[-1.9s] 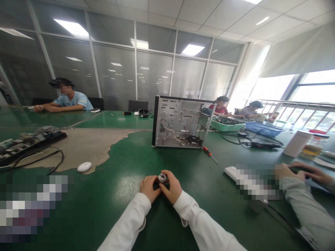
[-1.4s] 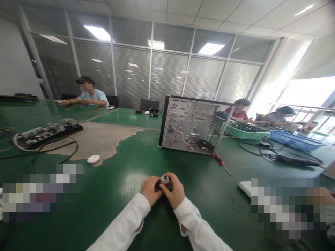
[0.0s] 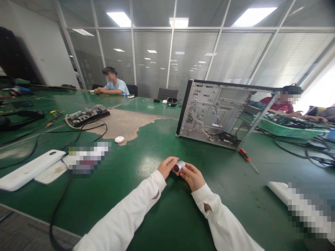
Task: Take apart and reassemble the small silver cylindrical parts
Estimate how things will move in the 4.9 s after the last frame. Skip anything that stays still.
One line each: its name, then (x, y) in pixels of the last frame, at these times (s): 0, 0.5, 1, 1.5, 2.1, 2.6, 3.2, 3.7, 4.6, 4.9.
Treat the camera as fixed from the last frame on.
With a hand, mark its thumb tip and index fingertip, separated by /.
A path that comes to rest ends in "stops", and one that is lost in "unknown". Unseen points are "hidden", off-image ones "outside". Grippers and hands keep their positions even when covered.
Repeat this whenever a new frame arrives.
small silver cylinder: (179, 167) (179, 163) (179, 162) (178, 161) (177, 162) (177, 162) (186, 172) (182, 168) (180, 166) (178, 166)
left hand: (178, 160)/(180, 160) (177, 165)/(181, 158) (181, 167)/(180, 158) (180, 165)/(176, 159) (178, 162)/(173, 162) (179, 165)/(174, 161) (183, 177)/(189, 166) (177, 175)/(184, 163) (180, 174)/(183, 162) (181, 173)/(181, 161)
right hand: (184, 167)/(184, 164) (185, 166)/(183, 167) (185, 168)/(184, 168) (185, 168)/(185, 168) (185, 167)/(184, 167) (184, 168)/(183, 169) (189, 165)/(186, 163) (180, 173)/(185, 162) (182, 170)/(182, 162) (182, 170)/(182, 162)

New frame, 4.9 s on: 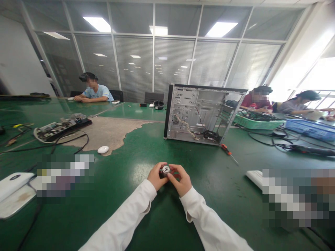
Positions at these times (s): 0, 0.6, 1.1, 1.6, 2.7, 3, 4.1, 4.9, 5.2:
small silver cylinder: (166, 171) (167, 174) (168, 172) (164, 167) (164, 170) (165, 170) (165, 171) (177, 182) (236, 219)
tiny dark insert piece: hidden (168, 172) (177, 164) (174, 173) stops
left hand: (169, 177)/(169, 165) (172, 181)/(171, 170) (171, 179)/(172, 169) (165, 173)/(165, 164) (159, 176)/(165, 165) (160, 176)/(166, 166) (160, 175)/(166, 166) (168, 178)/(171, 168) (168, 176)/(170, 168)
right hand: (169, 175)/(169, 167) (171, 174)/(169, 169) (179, 167)/(177, 165) (174, 175)/(174, 173) (180, 173)/(176, 168) (181, 173)/(176, 168) (182, 173)/(176, 169) (175, 187)/(172, 174) (230, 221)/(231, 203)

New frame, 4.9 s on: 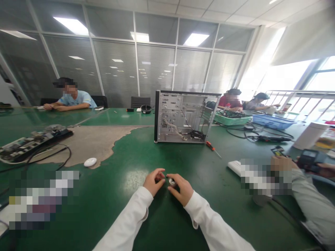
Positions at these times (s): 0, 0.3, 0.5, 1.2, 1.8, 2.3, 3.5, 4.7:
small silver cylinder: (172, 183) (223, 206) (264, 217) (276, 205) (276, 205) (276, 205) (276, 205) (192, 180)
tiny dark insert piece: (167, 177) (167, 177) (167, 177) (167, 177) (166, 179) (259, 193) (276, 194) hidden
right hand: (171, 188)/(167, 176) (219, 209)/(219, 193) (255, 219)/(262, 203) (238, 215)/(233, 199) (168, 180)/(164, 180) (261, 202)/(258, 193) (278, 196)/(279, 196) (192, 182)/(189, 175)

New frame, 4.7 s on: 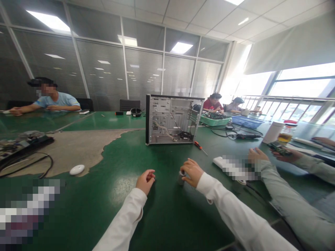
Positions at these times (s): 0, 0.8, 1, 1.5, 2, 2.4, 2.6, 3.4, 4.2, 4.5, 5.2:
small silver cylinder: (183, 176) (155, 171) (155, 172) (155, 171) (155, 172) (155, 172) (155, 172) (152, 172) (154, 172) (157, 175) (159, 173)
left hand: (153, 179)/(155, 172) (147, 180)/(152, 170) (148, 180)/(153, 170) (151, 182)/(154, 168) (156, 180)/(153, 168) (154, 179)/(153, 167) (156, 180)/(154, 168) (153, 178)/(150, 168) (156, 182)/(153, 167) (158, 182)/(153, 166) (154, 173)/(155, 165)
right hand: (183, 179)/(181, 173) (159, 179)/(156, 165) (158, 178)/(155, 168) (155, 179)/(156, 164) (157, 182)/(155, 166) (157, 181)/(157, 164) (160, 182)/(155, 166) (158, 181)/(155, 165) (157, 179)/(153, 169) (157, 176)/(156, 169) unknown

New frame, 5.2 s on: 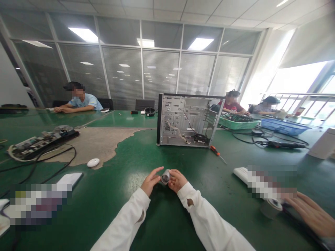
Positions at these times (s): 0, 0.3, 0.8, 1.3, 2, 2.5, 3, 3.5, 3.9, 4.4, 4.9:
small silver cylinder: (166, 178) (167, 177) (169, 175) (168, 175) (163, 175) (163, 175) (161, 174) (161, 175) (157, 174) stops
tiny dark insert piece: hidden hidden hidden hidden hidden hidden (163, 172) (170, 169) (167, 178) stops

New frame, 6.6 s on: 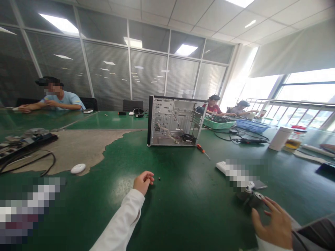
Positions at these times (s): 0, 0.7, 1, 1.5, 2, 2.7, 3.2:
tiny dark insert piece: (159, 179) (160, 182) (199, 189) (258, 190) (261, 193) (259, 193) (258, 192)
right hand: (246, 208)/(251, 195) (164, 182)/(159, 185) (206, 195)/(200, 190) (261, 194)/(260, 189) (262, 193)/(263, 190) (261, 195)/(261, 195) (261, 194)/(260, 193)

